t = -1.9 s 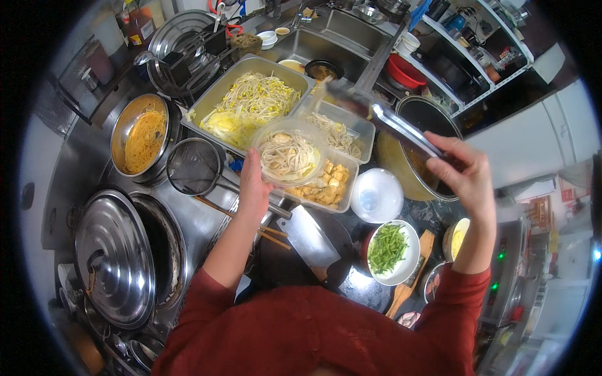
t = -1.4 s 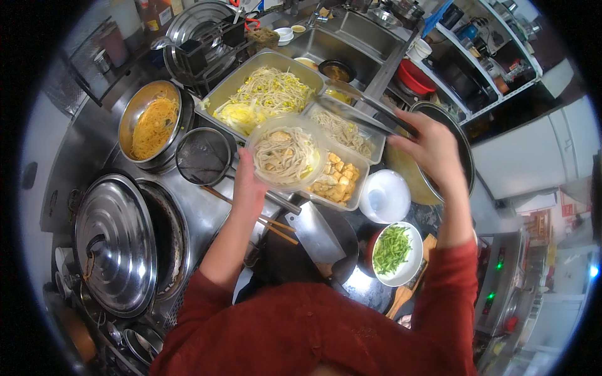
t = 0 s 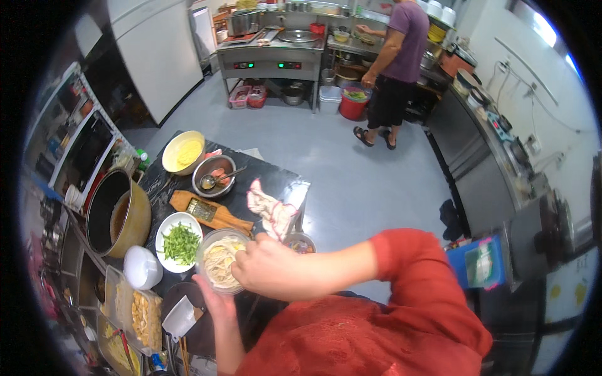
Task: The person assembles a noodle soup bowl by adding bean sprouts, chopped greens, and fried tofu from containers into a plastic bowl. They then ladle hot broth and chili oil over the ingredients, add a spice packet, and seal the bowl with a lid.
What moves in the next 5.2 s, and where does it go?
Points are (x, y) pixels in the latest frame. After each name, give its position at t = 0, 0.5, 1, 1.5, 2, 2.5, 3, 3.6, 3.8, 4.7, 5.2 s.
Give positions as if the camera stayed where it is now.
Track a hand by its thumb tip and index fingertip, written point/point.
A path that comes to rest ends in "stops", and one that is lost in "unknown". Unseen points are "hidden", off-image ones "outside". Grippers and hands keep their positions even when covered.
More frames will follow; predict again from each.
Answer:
clear plastic bowl of food: (224, 261) (365, 195) (415, 154) (465, 141) (481, 133) (488, 133) (488, 137) (488, 140) (488, 140) (490, 139) (493, 142)
black-handled metal ladle: hidden hidden hidden hidden (518, 138) (518, 147) (522, 155) (514, 153) stops
left hand: (193, 275)/(209, 257) (339, 185)/(351, 185) (405, 140)/(410, 147) (460, 129)/(462, 138) (477, 123)/(479, 130) (486, 123)/(487, 130) unknown
right hand: (257, 283)/(242, 269) (496, 192)/(475, 176) (561, 189)/(561, 180) (547, 158)/(541, 159) (517, 150)/(512, 148) (517, 148)/(514, 147) (519, 162)/(522, 161) (531, 187)/(528, 192) (531, 206)/(525, 210) (531, 190)/(533, 195) (521, 158)/(522, 156)

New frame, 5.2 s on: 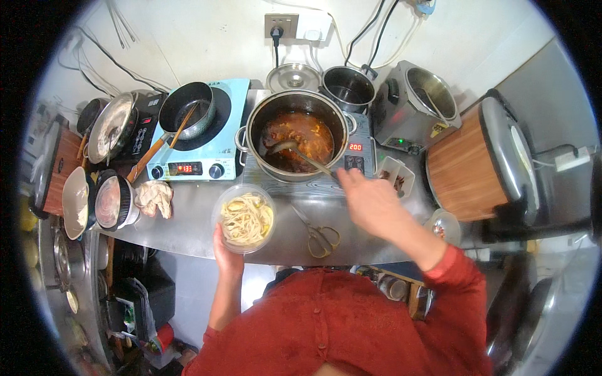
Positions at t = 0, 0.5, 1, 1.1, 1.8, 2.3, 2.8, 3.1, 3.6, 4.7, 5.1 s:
clear plastic bowl of food: (245, 219) (244, 216) (235, 210) (236, 204) (243, 189) (228, 199) (228, 198) (235, 198) stops
black-handled metal ladle: (316, 164) (342, 150) (315, 169) (317, 167) (322, 183) (279, 191) (289, 187) (346, 141) (334, 157) (281, 211) (281, 217)
left hand: (216, 225)/(231, 212) (214, 221)/(229, 210) (204, 217)/(220, 204) (205, 215)/(221, 201) (216, 203)/(221, 193) (200, 219)/(210, 205) (193, 218)/(215, 198) (197, 216)/(220, 196) (200, 215)/(223, 198) (202, 211)/(221, 195) (201, 210)/(220, 195)
right hand: (352, 195)/(343, 167) (363, 181)/(361, 163) (345, 175)/(339, 179) (349, 172)/(344, 178) (373, 200)/(350, 192) (332, 241)/(312, 204) (344, 245)/(332, 204) (368, 177)/(367, 153) (362, 168)/(351, 164) (336, 253)/(318, 221) (335, 264)/(319, 228)

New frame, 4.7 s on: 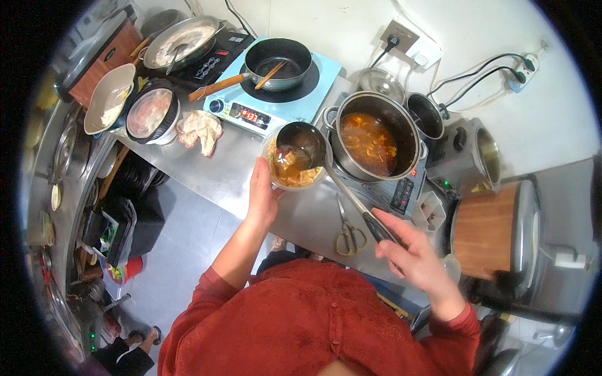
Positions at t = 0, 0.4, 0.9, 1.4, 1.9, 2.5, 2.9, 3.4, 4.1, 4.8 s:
clear plastic bowl of food: (294, 162) (292, 159) (290, 159) (292, 166) (306, 168) (300, 163) (290, 164) (287, 173) (312, 203) (320, 203)
black-handled metal ladle: (344, 190) (342, 194) (396, 149) (396, 165) (392, 183) (365, 178) (401, 162) (396, 164) stops
kitchen scissors: (347, 231) (347, 231) (347, 231) (347, 231) (347, 231) (347, 231) (347, 231) (346, 223) (368, 221) (370, 224)
left hand: (255, 158)/(275, 152) (254, 156)/(272, 151) (252, 157)/(271, 153) (250, 165)/(274, 158) (267, 163)/(289, 159) (257, 165)/(278, 155) (246, 167)/(272, 158) (243, 175)/(265, 166) (271, 195)/(291, 185) (279, 196)/(296, 184)
right hand: (383, 246)/(376, 213) (374, 256)/(373, 219) (401, 182)/(407, 161) (420, 190)/(408, 180) (435, 226)/(416, 207) (398, 251)/(398, 213) (414, 207)/(416, 181) (346, 244)/(341, 224) (361, 242)/(369, 215) (360, 243)/(371, 226)

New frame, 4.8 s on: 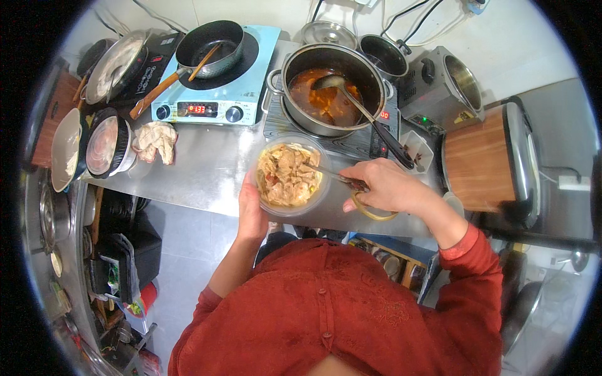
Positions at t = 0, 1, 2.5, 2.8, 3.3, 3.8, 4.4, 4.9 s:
clear plastic bowl of food: (292, 175) (291, 176) (296, 173) (295, 172) (274, 163) (268, 157) (264, 153) (267, 143)
black-handled metal ladle: (362, 111) (362, 111) (362, 111) (362, 111) (362, 111) (363, 103) (367, 117) (351, 126)
kitchen scissors: (350, 183) (335, 182) (331, 187) (335, 190) (348, 201) (343, 198) stops
left hand: (245, 182)/(263, 163) (240, 178)/(264, 163) (246, 169)/(275, 158) (244, 169)/(274, 160) (228, 168)/(255, 154) (223, 161)/(248, 150) (221, 160)/(245, 147) (224, 152)/(248, 140)
right hand: (344, 207)/(353, 185) (348, 207)/(340, 169) (345, 210)/(332, 171) (353, 220)/(342, 180) (352, 214)/(349, 194) (386, 149)/(380, 123) (402, 137)/(387, 127) (415, 166)/(393, 144)

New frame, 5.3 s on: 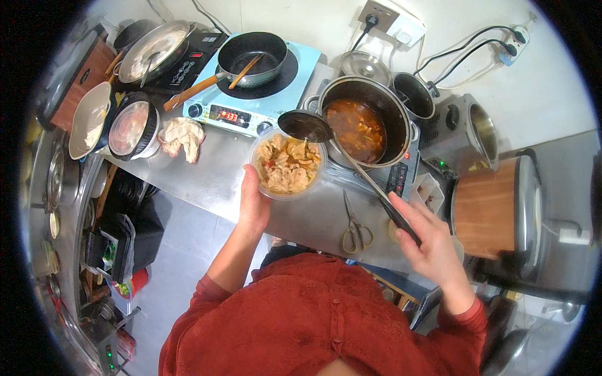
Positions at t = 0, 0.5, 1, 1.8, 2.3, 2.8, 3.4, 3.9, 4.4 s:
clear plastic bowl of food: (289, 163) (283, 160) (276, 163) (289, 163) (290, 162) (284, 160) (282, 162) (289, 160) (291, 159)
black-handled metal ladle: (357, 168) (390, 146) (389, 143) (388, 155) (353, 176) (395, 140) (390, 154) (357, 177) (359, 172)
left hand: (245, 164)/(268, 155) (240, 164)/(263, 154) (233, 167)/(257, 158) (247, 166)/(269, 155) (248, 163)/(266, 153) (242, 164)/(263, 154) (241, 166)/(262, 155) (248, 164)/(267, 153) (246, 162)/(267, 151)
right hand: (402, 233)/(394, 195) (405, 189)/(406, 165) (403, 181)/(404, 160) (433, 194)/(416, 176) (402, 236)/(396, 198) (408, 175)/(409, 154) (424, 183)/(410, 169) (407, 225)/(394, 196) (414, 221)/(398, 195)

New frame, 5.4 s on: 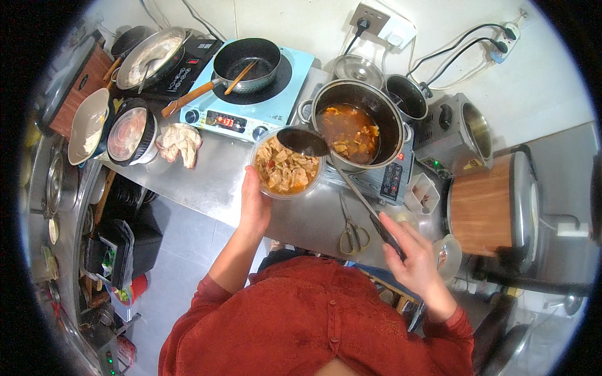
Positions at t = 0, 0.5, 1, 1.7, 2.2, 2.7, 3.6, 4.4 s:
clear plastic bowl of food: (287, 164) (286, 166) (284, 162) (281, 167) (286, 164) (290, 162) (310, 194) (331, 197)
black-handled metal ladle: (350, 184) (331, 190) (337, 202) (382, 143) (368, 163) (370, 170) (390, 133) (390, 133)
small dark spoon: (402, 234) (402, 234) (402, 234) (402, 234) (402, 234) (395, 231) (388, 227) (393, 220)
left hand: (242, 167)/(264, 156) (245, 168)/(265, 158) (239, 167)/(263, 157) (237, 170)/(260, 160) (245, 168)/(266, 160) (246, 166)/(267, 157) (271, 183)/(294, 181) (301, 178)/(322, 181)
right hand: (387, 248)/(384, 215) (374, 256)/(368, 222) (385, 261)/(381, 228) (397, 171)/(397, 156) (416, 208)/(402, 185) (416, 216)/(401, 194) (402, 240)/(409, 232) (402, 235)/(403, 229)

